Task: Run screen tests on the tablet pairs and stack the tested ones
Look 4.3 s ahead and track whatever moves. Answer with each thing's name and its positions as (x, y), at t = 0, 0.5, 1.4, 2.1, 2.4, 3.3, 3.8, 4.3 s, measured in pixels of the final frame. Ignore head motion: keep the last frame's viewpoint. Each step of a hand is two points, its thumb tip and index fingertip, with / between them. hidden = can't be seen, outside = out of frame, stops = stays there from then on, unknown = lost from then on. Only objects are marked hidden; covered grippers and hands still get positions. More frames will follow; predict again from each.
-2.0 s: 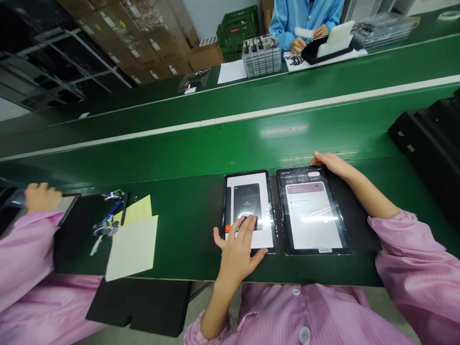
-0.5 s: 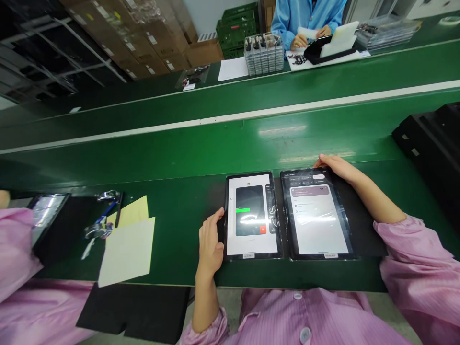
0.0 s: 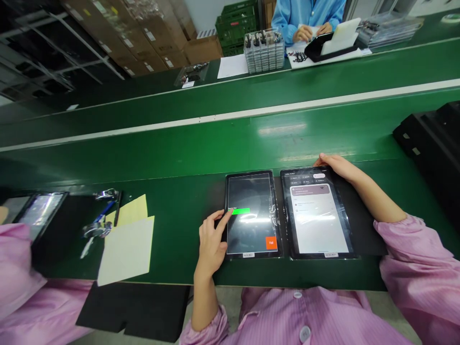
left hand: (225, 246)/(231, 210) (222, 243)/(224, 207) (219, 245)/(230, 211) (253, 203)/(255, 183) (270, 199)/(279, 183) (257, 179)/(258, 164) (242, 164)/(249, 173) (248, 172)/(247, 175)
right hand: (315, 153)/(314, 169) (316, 154)/(314, 170) (314, 156)/(312, 169) (313, 169)/(311, 172) (309, 166)/(310, 172) (307, 162)/(309, 171) (307, 160)/(311, 171) (315, 150)/(321, 165)

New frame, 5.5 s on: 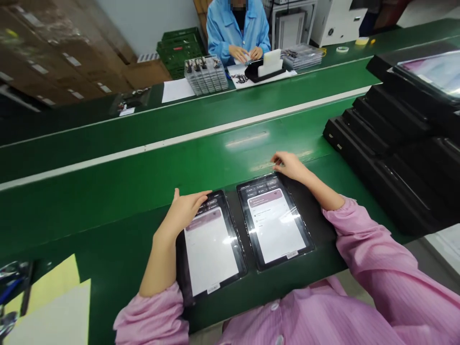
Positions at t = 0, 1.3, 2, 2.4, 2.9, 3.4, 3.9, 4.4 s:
left hand: (205, 195)/(211, 193) (224, 239)/(221, 193) (235, 221)/(232, 208) (233, 217)/(231, 213) (224, 207)/(230, 209) (225, 206)/(230, 209) (180, 214)/(182, 210) (182, 211)/(182, 215)
right hand: (272, 170)/(272, 166) (289, 190)/(285, 171) (289, 190)/(290, 189) (287, 187)/(292, 192) (286, 188)/(290, 189) (286, 188)/(289, 187) (287, 188)/(288, 182) (288, 188)/(289, 181)

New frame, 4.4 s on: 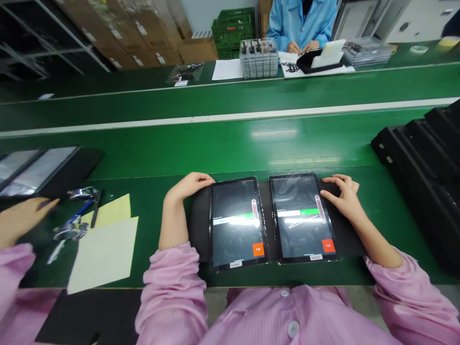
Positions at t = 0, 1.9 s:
left hand: (217, 183)/(214, 186) (216, 249)/(205, 218)
right hand: (320, 188)/(321, 182) (305, 256)/(296, 241)

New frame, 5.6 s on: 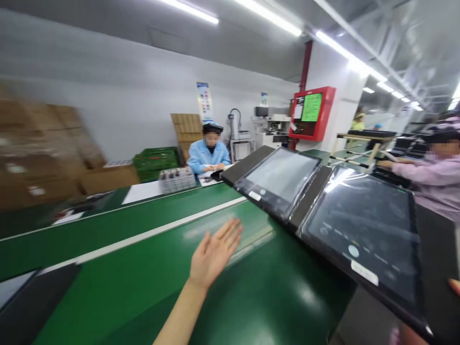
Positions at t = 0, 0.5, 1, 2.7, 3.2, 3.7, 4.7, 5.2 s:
black foam tray with two tablets: hidden hidden (335, 194) (354, 168) hidden hidden hidden hidden
black foam tray with two tablets: (25, 305) (25, 305) (25, 305) (25, 305) (25, 305) (25, 305) (25, 305) (124, 336)
stack of black foam trays: (318, 227) (318, 227) (318, 227) (348, 201) hidden hidden hidden hidden
left hand: (210, 231)/(230, 222) (230, 270)/(241, 264) (233, 273)/(244, 268) unknown

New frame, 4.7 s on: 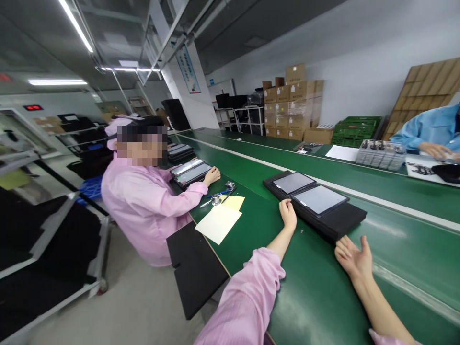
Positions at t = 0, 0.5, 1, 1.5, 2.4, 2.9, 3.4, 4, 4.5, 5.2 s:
black foam tray with two tablets: (309, 199) (324, 234) (355, 302) stops
left hand: (289, 202)/(290, 200) (262, 193)/(265, 194) (288, 217)/(282, 228) (307, 211)/(298, 226) (309, 214)/(301, 223) (308, 215)/(301, 223) (303, 239)/(317, 228) (310, 251)/(321, 231) (297, 266)/(324, 226) (315, 261)/(328, 227)

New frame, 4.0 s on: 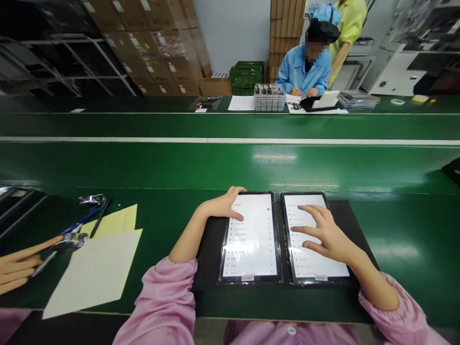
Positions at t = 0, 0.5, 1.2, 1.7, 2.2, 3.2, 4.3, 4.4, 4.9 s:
left hand: (241, 219)/(246, 193) (234, 242)/(246, 188) (248, 225)/(249, 187) (250, 225)/(253, 187) (251, 201)/(247, 184) (273, 208)/(272, 198) (255, 185)/(252, 197) (253, 181)/(251, 195) (256, 189)/(254, 192)
right hand: (298, 241)/(291, 229) (323, 229)/(311, 228) (312, 236)/(302, 244) (328, 220)/(315, 225) (312, 228)/(300, 232) (324, 193)/(308, 196) (331, 181)/(314, 184) (329, 180)/(313, 183) (311, 184)/(312, 194)

